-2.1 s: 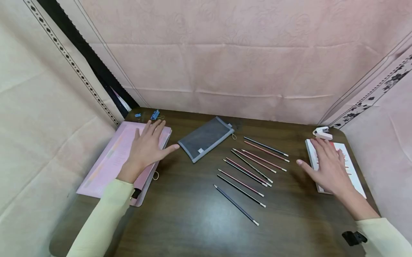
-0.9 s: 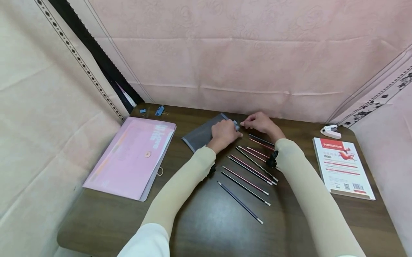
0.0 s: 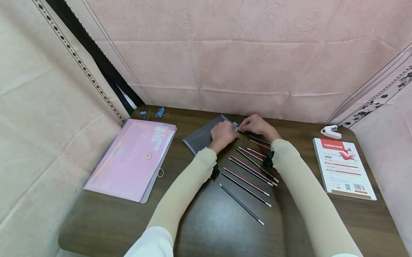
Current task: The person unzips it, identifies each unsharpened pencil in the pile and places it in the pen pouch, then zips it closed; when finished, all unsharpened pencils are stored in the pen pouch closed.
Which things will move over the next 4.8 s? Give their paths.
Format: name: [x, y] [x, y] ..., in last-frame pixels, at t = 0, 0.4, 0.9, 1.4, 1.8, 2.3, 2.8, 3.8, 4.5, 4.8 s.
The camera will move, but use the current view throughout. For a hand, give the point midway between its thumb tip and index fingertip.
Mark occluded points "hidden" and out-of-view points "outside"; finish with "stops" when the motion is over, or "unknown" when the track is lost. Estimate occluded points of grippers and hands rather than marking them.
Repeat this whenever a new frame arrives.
gray mesh pen pouch: [203, 134] [204, 136] [204, 135] [202, 131] [201, 132] [201, 132] [206, 133] [217, 132] [213, 141] [216, 138]
left hand: [234, 136] [237, 135] [238, 135] [235, 138] [234, 137] [233, 136] [229, 142] [201, 161] [196, 171] [207, 157]

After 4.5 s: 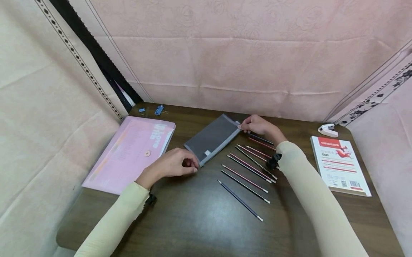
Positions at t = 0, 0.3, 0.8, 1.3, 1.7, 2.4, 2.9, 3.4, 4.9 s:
dark blue pencil: [267, 142] [267, 142] [267, 142] [267, 142] [267, 142] [267, 142] [273, 141] [274, 140] [239, 124]
left hand: [196, 169] [207, 155] [219, 143] [214, 142] [211, 138] [209, 135] [209, 134] [208, 134] [212, 134]
right hand: [240, 130] [240, 131] [239, 131] [236, 128] [249, 125] [277, 138] [275, 143] [275, 143] [230, 128]

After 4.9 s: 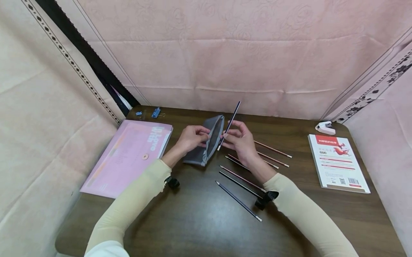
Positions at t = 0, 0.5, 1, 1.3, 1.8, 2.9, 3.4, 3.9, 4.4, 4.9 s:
dark blue pencil: [229, 126] [220, 135] [217, 137] [218, 137] hidden hidden hidden hidden hidden hidden
red striped pencil: [270, 148] [270, 148] [270, 148] [270, 148] [270, 148] [268, 147] [270, 146] [270, 144] [269, 139] [254, 120]
right hand: [226, 128] [215, 140] [214, 142] [214, 142] [219, 140] [268, 145] [270, 146] [270, 144] [269, 141] [252, 122]

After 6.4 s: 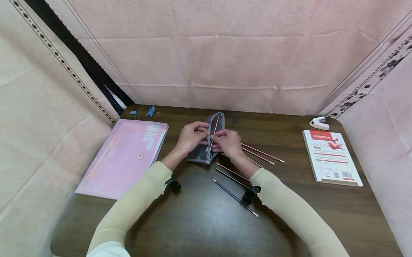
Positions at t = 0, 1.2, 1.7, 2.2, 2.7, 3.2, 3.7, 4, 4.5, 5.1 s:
black striped pencil: [254, 162] [254, 162] [254, 162] [249, 159] [248, 159] [248, 150] [243, 132] [232, 130] [218, 135] [215, 134]
right hand: [211, 137] [257, 141] [253, 155] [248, 160] [248, 160] [248, 154] [241, 129] [230, 128] [216, 137] [213, 137]

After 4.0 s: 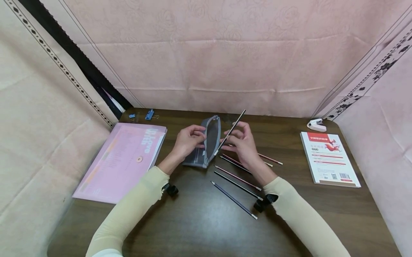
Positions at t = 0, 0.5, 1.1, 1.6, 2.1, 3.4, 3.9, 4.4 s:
black striped pencil: [230, 132] [217, 138] [214, 136] hidden hidden hidden hidden hidden
right hand: [229, 131] [215, 139] [211, 140] [212, 141] [229, 155] [245, 164] stops

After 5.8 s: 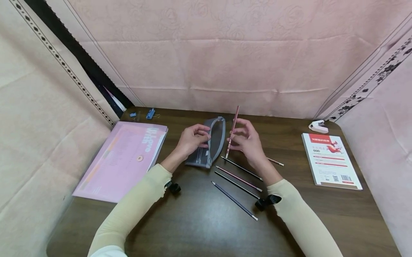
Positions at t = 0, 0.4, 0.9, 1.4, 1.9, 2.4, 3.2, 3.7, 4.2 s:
red striped pencil: [232, 132] [223, 134] [220, 136] [220, 135] hidden hidden hidden hidden hidden
right hand: [232, 128] [223, 131] [218, 135] [217, 136] [218, 138] [226, 155] [233, 183] stops

